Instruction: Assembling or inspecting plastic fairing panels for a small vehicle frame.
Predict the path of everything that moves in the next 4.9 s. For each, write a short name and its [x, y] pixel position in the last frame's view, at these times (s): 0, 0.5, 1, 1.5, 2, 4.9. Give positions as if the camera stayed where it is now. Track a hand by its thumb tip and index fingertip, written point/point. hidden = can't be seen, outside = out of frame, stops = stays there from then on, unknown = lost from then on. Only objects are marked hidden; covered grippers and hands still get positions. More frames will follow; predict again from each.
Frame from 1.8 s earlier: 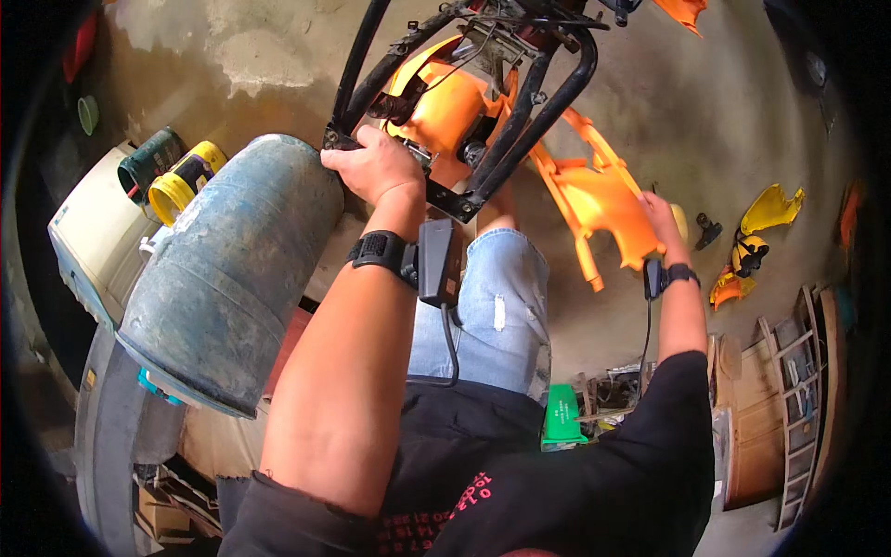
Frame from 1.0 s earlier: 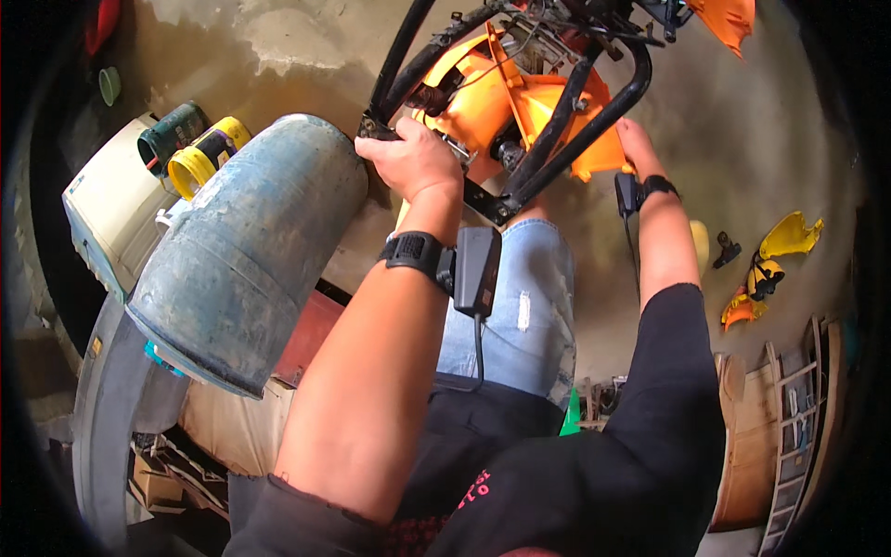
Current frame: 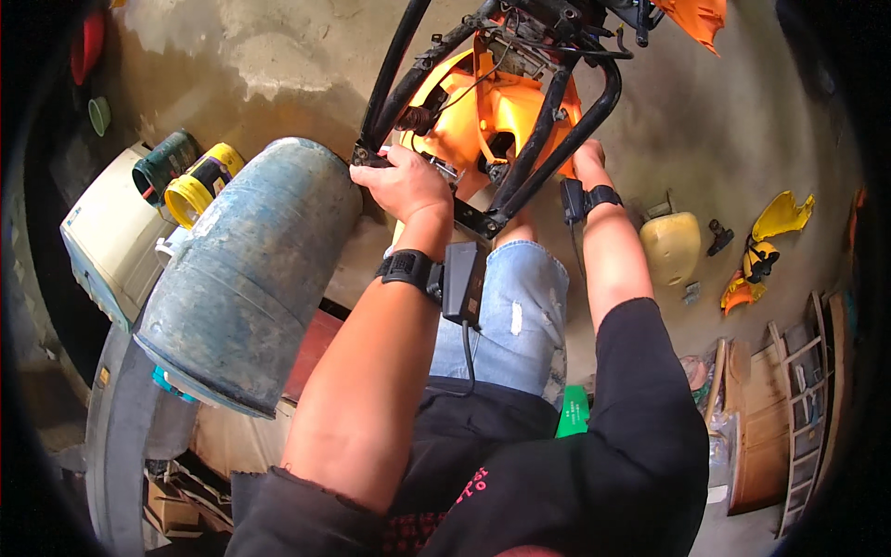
orange plastic inner fender panel: [522, 118] [511, 113] [488, 111] [484, 117] [473, 118] hidden
black e-bike frame with orange parts: [536, 39] [555, 36] [550, 32] [547, 36] [547, 35] outside
right hand: [575, 137]/[576, 149] [562, 135]/[560, 148] [526, 137]/[524, 130] [517, 156]/[510, 153] [522, 178]/[515, 190] unknown

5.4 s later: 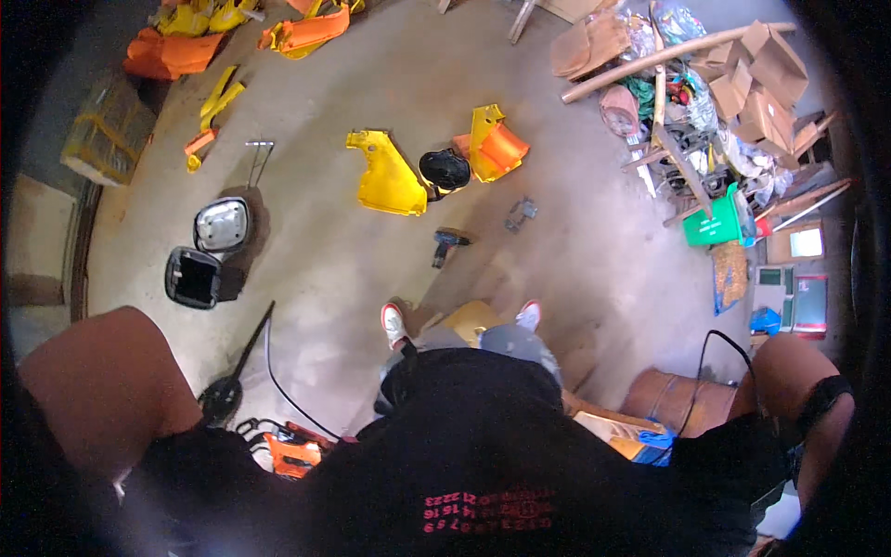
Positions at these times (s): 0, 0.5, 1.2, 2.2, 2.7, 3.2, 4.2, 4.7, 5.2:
joined yellow and orange fairing panels: [494, 146] [494, 146] [494, 146] [490, 154] [506, 147] [479, 157] [381, 261] [364, 297] [373, 284]

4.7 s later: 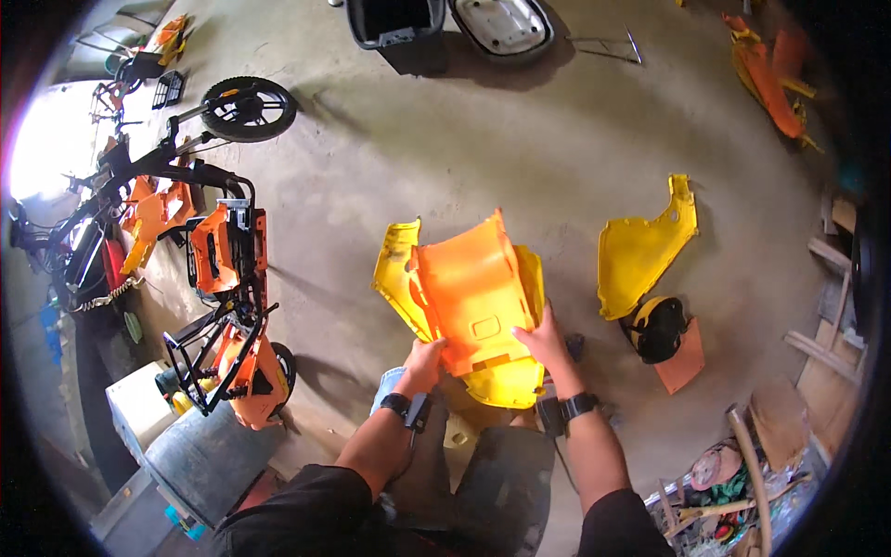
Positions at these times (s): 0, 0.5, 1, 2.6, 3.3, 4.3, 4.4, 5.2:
joined yellow and orange fairing panels: [471, 306] [498, 320] [463, 310] [460, 298] [468, 282] [454, 321] stops
left hand: [441, 339]/[443, 336] [465, 345]/[472, 343] [434, 329]/[435, 320] [433, 314]/[432, 309] [445, 303]/[435, 293] [426, 345]/[426, 331] [427, 344]/[426, 331] [427, 338]/[424, 324]
right hand: [512, 326]/[533, 297] [552, 376]/[555, 368] [442, 417]/[451, 383] [422, 407]/[428, 368] [435, 407]/[441, 377] [434, 419]/[451, 389] [435, 420]/[452, 390] [402, 435]/[409, 401]

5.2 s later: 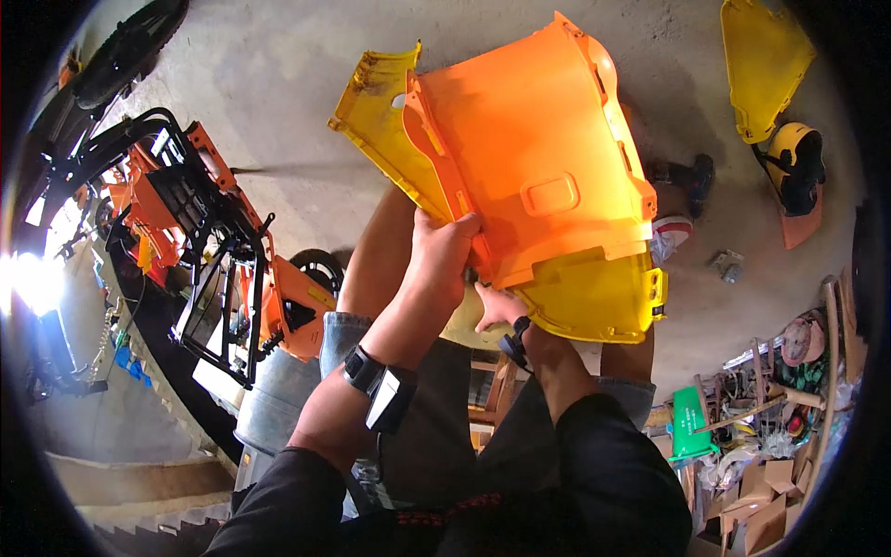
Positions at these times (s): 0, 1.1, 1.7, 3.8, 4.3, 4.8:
joined yellow and orange fairing panels: [522, 174] [547, 169] [558, 164] [771, 69] stops
left hand: [476, 213]/[465, 188] [495, 202]/[473, 175] [496, 195]/[479, 161] [707, 14]/outside [250, 323]/[265, 312] [301, 345]/[303, 337]
right hand: [476, 329]/[477, 279] [600, 291]/[609, 275] [636, 278]/[635, 265] [658, 298]/[638, 308] [691, 369]/[679, 367] [672, 438]/[682, 424]

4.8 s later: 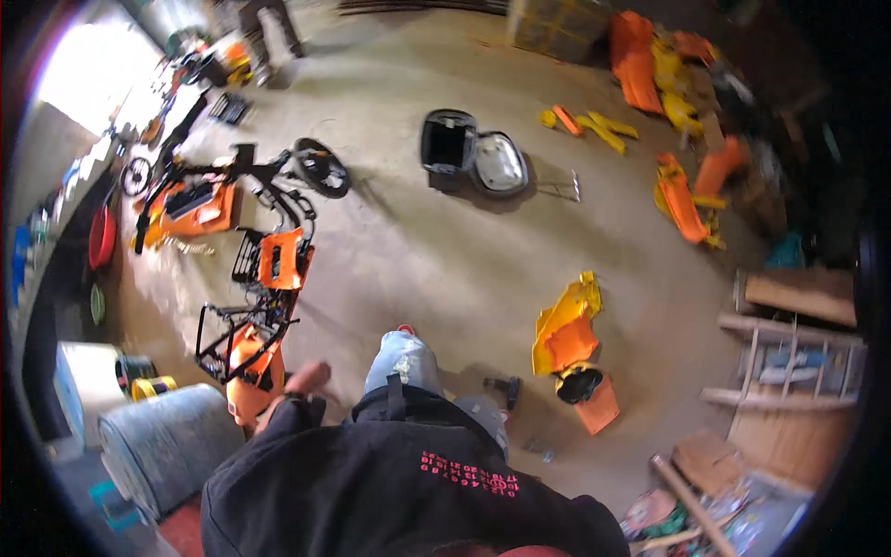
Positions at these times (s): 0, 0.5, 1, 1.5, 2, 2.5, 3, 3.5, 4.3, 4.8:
black e-bike frame with orange parts: [276, 251] [276, 251] [282, 267] [288, 264] [295, 255] [298, 258] [298, 282] [280, 306] [268, 304] [271, 292]
left hand: [335, 373]/[335, 373] [213, 101]/[199, 91] [205, 153]/[207, 147] [209, 233]/[180, 232] [199, 283]/[194, 286] [202, 282]/[194, 285] [208, 296]/[198, 293] [206, 297]/[194, 294] [209, 312]/[196, 307] [205, 291]/[192, 287]
right hand: [517, 484]/[522, 482] [557, 366]/[552, 374] [531, 243]/[532, 247] [368, 125]/[367, 129] [211, 158]/[213, 155] [179, 165]/[187, 174] [181, 182]/[186, 193] [169, 201]/[178, 209] [159, 223]/[170, 229] [165, 208]/[173, 214]

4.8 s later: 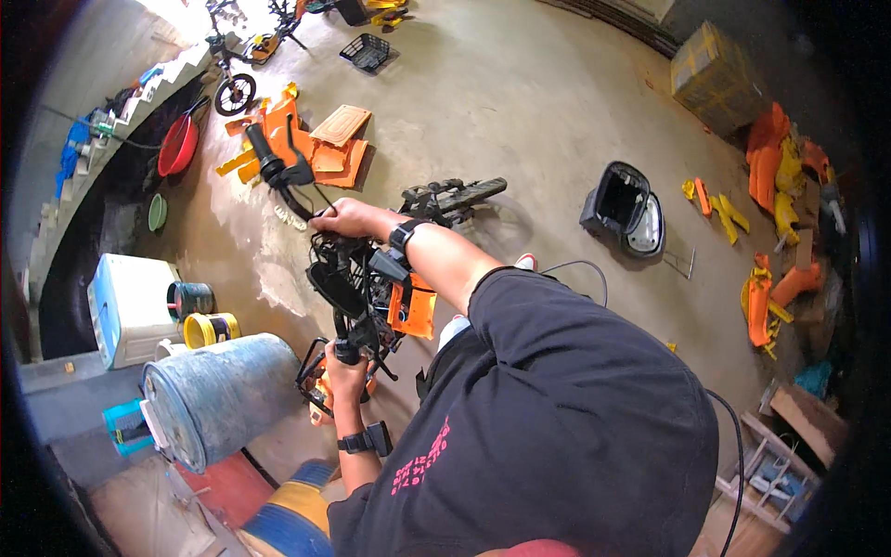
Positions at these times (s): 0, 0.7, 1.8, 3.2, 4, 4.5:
black e-bike frame with orange parts: [379, 285] [439, 234] [466, 215] [503, 234] [489, 203] [494, 177]
left hand: [364, 353]/[341, 339] [425, 267]/[401, 245] [560, 227]/[560, 206] [395, 161]/[383, 146] [392, 135]/[391, 128] [412, 117]/[417, 110]
right hand: [315, 226]/[322, 229] [420, 125]/[436, 129] [536, 198]/[578, 153] [633, 188]/[616, 142] [620, 195]/[617, 148] [604, 250]/[629, 195]

